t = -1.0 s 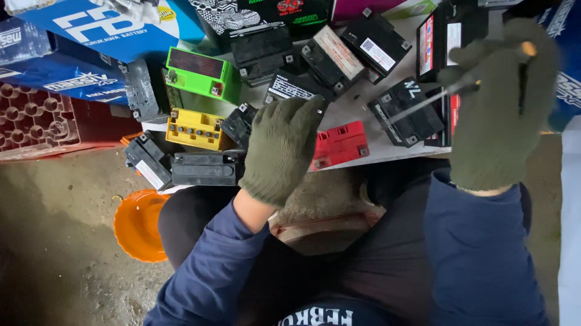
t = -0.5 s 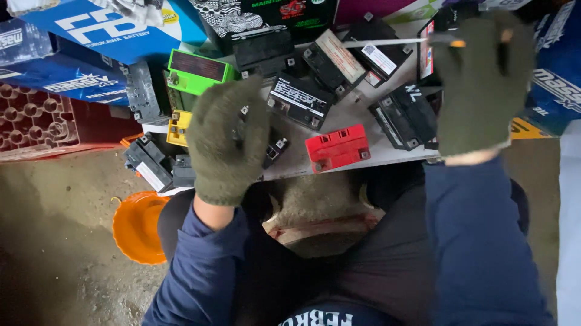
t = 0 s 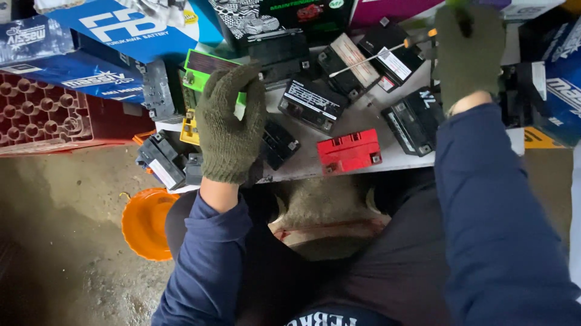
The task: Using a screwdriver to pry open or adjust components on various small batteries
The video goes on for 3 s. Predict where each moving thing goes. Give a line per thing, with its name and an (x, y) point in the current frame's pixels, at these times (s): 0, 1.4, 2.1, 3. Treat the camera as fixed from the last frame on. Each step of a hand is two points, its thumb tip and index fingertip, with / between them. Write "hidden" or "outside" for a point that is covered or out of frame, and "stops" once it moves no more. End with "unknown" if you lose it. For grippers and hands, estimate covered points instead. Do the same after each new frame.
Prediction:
left hand: (254, 83)/(259, 68) (261, 85)/(260, 77) (261, 91)/(262, 82) (265, 101)/(270, 85)
right hand: (445, 13)/(447, 18) (372, 115)/(383, 102) (372, 102)/(378, 109) (396, 149)/(394, 139)

